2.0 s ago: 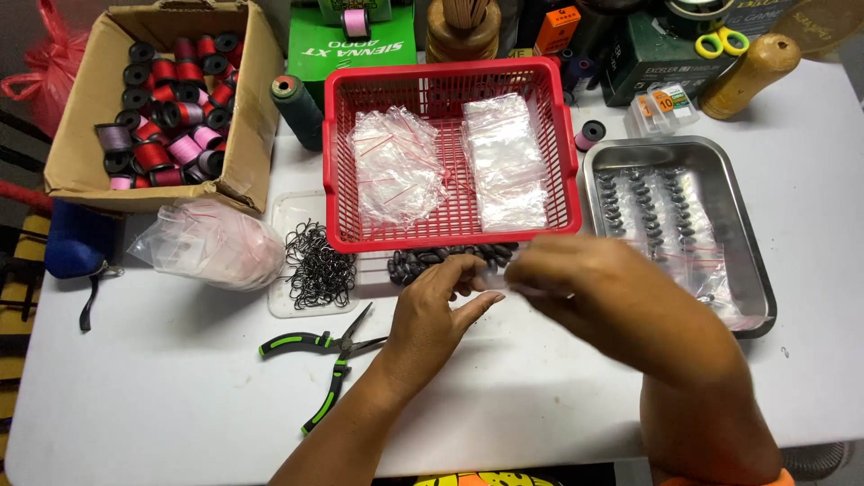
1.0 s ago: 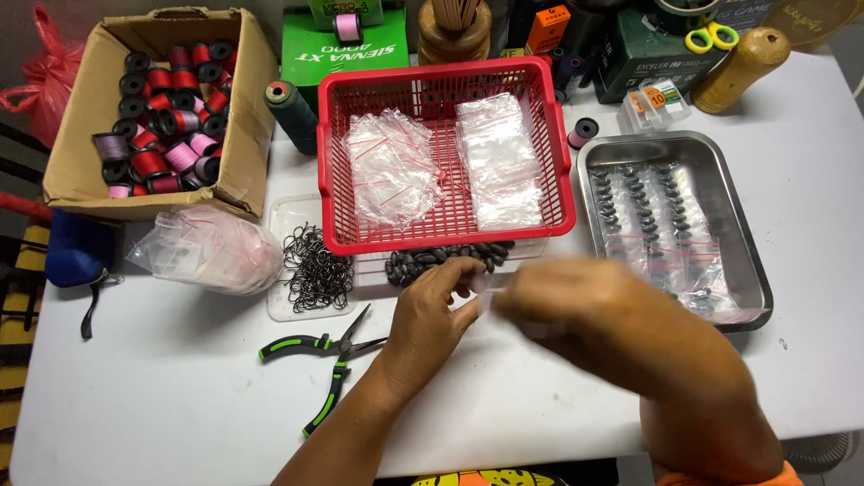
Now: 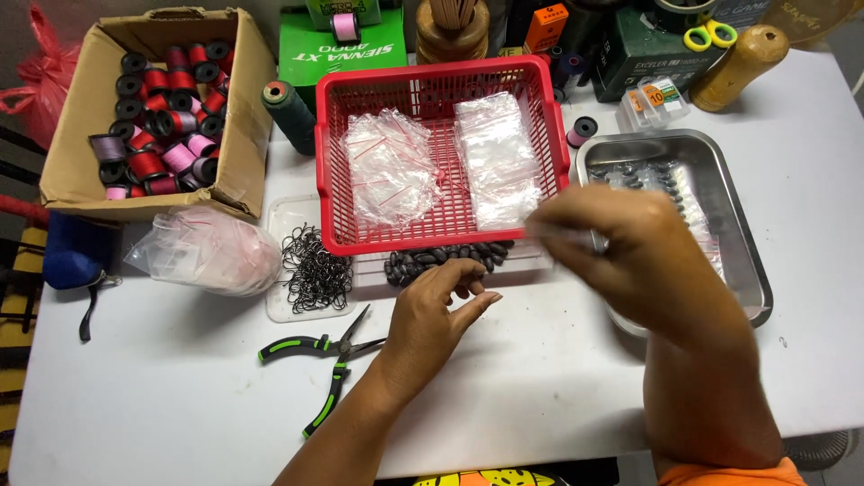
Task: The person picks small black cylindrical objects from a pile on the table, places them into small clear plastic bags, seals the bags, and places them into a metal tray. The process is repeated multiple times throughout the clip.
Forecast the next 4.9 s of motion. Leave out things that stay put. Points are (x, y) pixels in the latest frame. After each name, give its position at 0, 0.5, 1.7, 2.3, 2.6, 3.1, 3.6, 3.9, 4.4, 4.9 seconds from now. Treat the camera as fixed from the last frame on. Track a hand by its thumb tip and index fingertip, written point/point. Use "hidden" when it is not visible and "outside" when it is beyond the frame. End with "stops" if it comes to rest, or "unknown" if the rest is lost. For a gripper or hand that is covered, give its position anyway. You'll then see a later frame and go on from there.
small clear zip bag with a black sinker: (551, 238) (527, 307) (532, 230) (518, 246) (518, 233) (514, 237) (531, 226) (506, 238) (483, 267) (477, 267)
left hand: (498, 296)/(483, 275) (496, 297)/(483, 276) (500, 299)/(485, 278) (500, 299)/(485, 278) (498, 299)/(484, 278) (494, 295)/(486, 277) (485, 383)/(510, 342) (443, 264)/(431, 228) (479, 286)/(485, 273) (482, 285)/(479, 274)
right hand: (532, 242)/(530, 232) (530, 308)/(515, 294) (516, 233)/(517, 233) (513, 245)/(509, 241) (511, 237)/(510, 235) (510, 242)/(510, 242) (521, 232)/(524, 232) (504, 248)/(506, 246) (468, 279)/(465, 272) (478, 268)/(471, 263)

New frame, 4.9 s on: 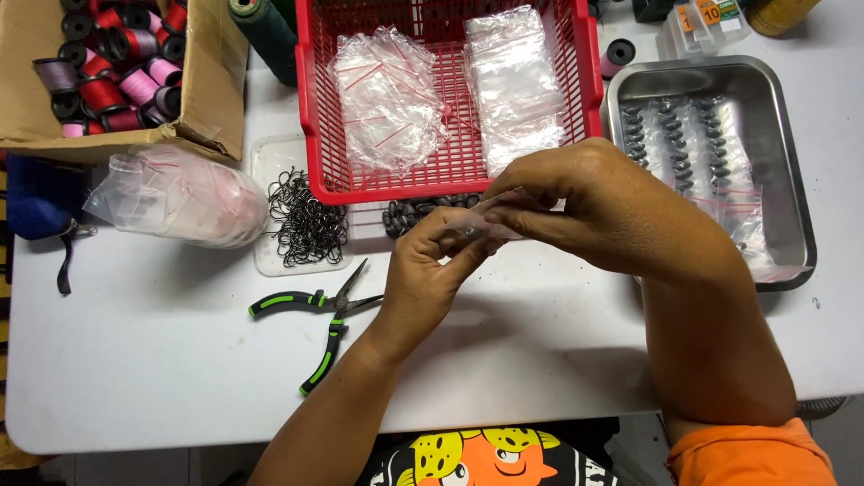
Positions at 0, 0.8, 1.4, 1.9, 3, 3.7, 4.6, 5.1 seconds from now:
small clear zip bag with a black sinker: (489, 220) (493, 219) (488, 228) (494, 225) (500, 216) (668, 168) (782, 194) (755, 196)
left hand: (493, 242)/(491, 228) (487, 243)/(490, 235) (498, 246)/(495, 245) (504, 253)/(498, 231) (485, 236)/(492, 227) (463, 236)/(453, 187) (476, 250)/(471, 221) (493, 257)/(489, 235)
right hand: (491, 223)/(483, 216) (481, 228)/(478, 224) (482, 237)/(487, 239) (488, 239)/(488, 234) (502, 228)/(500, 222) (682, 171)/(664, 161) (794, 190)/(766, 202) (766, 188)/(744, 210)

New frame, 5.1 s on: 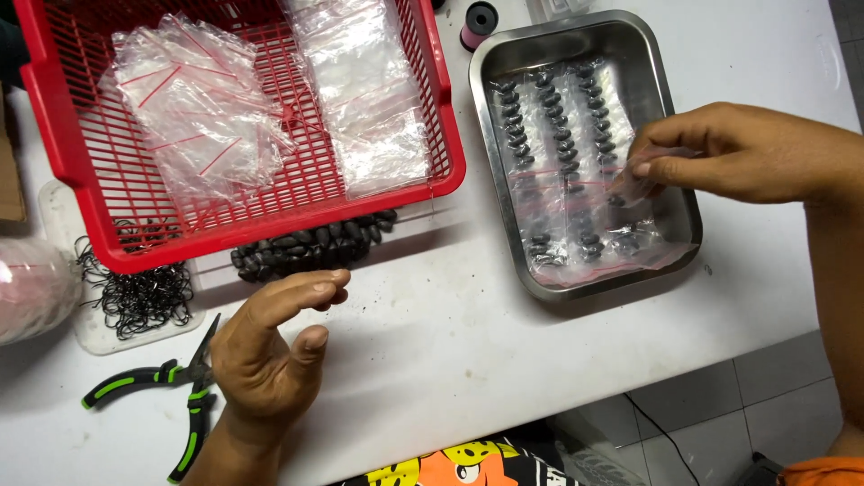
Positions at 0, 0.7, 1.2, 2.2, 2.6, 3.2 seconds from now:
small clear zip bag with a black sinker: (632, 180) (612, 185) (591, 203) (591, 231) (591, 232) (590, 238)
right hand: (642, 170)/(625, 193) (611, 189)/(616, 211) (584, 212)/(581, 202) (602, 234)/(584, 218) (598, 235)/(588, 229) (619, 205)/(604, 190)

